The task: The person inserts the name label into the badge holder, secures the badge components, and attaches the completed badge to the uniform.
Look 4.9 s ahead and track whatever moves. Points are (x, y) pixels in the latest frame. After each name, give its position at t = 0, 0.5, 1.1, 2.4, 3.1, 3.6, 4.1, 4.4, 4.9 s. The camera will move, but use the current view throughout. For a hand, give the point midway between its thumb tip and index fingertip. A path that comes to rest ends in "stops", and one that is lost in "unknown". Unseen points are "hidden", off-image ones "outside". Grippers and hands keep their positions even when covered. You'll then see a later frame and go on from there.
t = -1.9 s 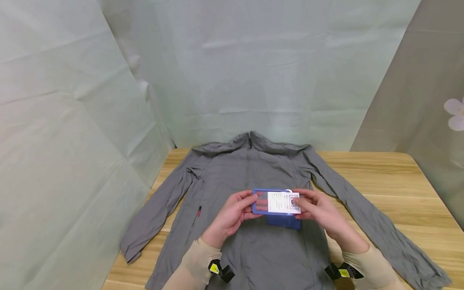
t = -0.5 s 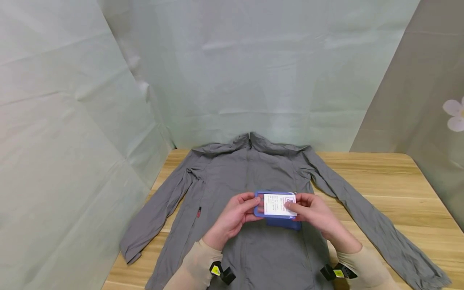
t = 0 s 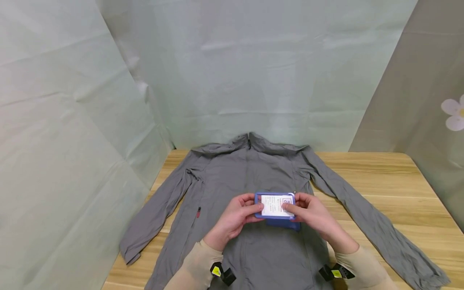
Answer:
white name label card: (277, 205) (276, 205) (273, 205) (265, 199) (265, 197) (263, 195) stops
blue badge holder frame with clear window: (275, 205) (274, 205) (274, 205) (267, 199) (268, 198) (266, 195) stops
left hand: (256, 204) (256, 204) (255, 203) (249, 197) (246, 194) (244, 192) stops
right hand: (279, 206) (278, 204) (277, 205) (287, 199) (280, 206) (278, 217) (285, 219) stops

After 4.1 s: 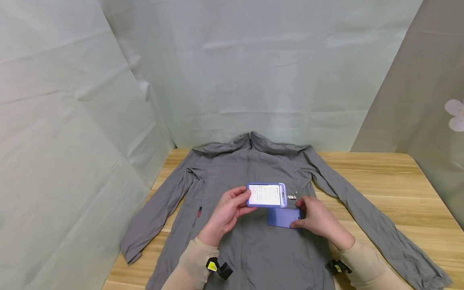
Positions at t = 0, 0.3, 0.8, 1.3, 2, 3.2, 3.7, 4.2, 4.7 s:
solid blue badge back cover: (284, 217) (284, 218) (285, 216) (288, 212) (311, 182) (301, 193) stops
right hand: (286, 219) (287, 220) (288, 217) (290, 210) (315, 182) (306, 192) stops

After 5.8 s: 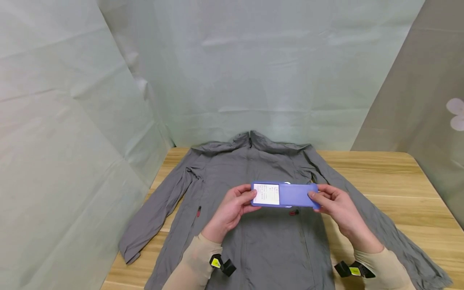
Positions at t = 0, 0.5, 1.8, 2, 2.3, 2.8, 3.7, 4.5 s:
solid blue badge back cover: (299, 196) (296, 195) (292, 195) (290, 196) (286, 197) (283, 197) (279, 198) (278, 199)
right hand: (304, 192) (303, 190) (302, 193) (300, 194) (297, 195) (293, 196) (290, 199) (289, 199)

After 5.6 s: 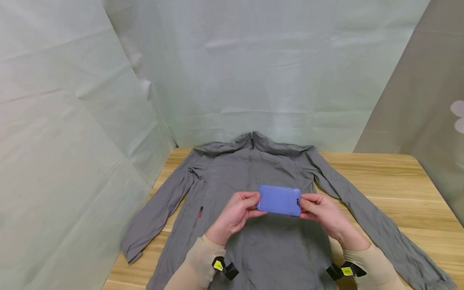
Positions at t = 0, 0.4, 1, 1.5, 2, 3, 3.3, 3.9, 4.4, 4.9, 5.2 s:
blue badge holder frame with clear window: (278, 200) (279, 201) (279, 201) (273, 196) (266, 189) (261, 188) stops
solid blue badge back cover: (280, 201) (280, 201) (280, 201) (273, 196) (266, 189) (261, 188) stops
metal badge clip with clear strap: hidden hidden hidden (293, 198) (293, 198) (291, 198) (291, 198) (291, 197) (291, 195) (296, 189) (297, 189)
left hand: (256, 196) (258, 196) (257, 196) (253, 195) (245, 188) (240, 186) stops
right hand: (290, 201) (290, 201) (289, 202) (290, 194) (302, 184) (285, 195) (285, 197) (286, 200) (286, 197) (290, 192) (295, 187)

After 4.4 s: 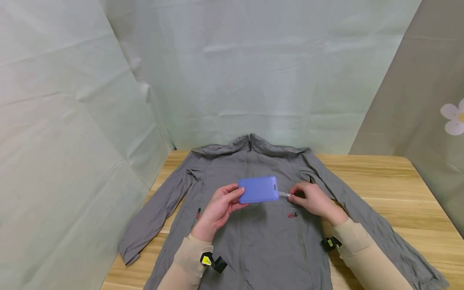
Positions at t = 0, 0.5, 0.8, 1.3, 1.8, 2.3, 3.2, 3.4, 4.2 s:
metal badge clip with clear strap: (288, 196) (293, 189) (293, 189) (293, 188) (292, 189) (291, 189) (289, 190) stops
right hand: (282, 198) (287, 193) (291, 188) (292, 186) (290, 187) (289, 188) stops

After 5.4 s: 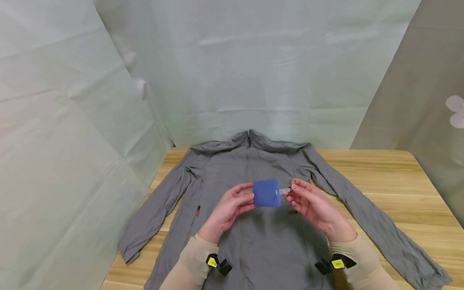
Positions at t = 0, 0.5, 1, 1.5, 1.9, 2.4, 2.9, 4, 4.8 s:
blue badge holder frame with clear window: (267, 193) (271, 195) (275, 198) (269, 195) (267, 192) (265, 192) (264, 192) (258, 208) (256, 214)
solid blue badge back cover: (267, 193) (271, 195) (275, 198) (269, 195) (267, 192) (265, 192) (264, 192) (258, 208) (256, 214)
metal badge clip with clear strap: (287, 191) (287, 190) (284, 190) (281, 188) (279, 187) (277, 188) (277, 189) (275, 194) (274, 198)
left hand: (246, 191) (246, 190) (244, 189) (247, 187) (252, 188) (254, 188) (257, 184) (259, 199) (259, 204)
right hand: (284, 188) (283, 186) (283, 187) (281, 185) (280, 185) (276, 185) (278, 187) (275, 192) (272, 194)

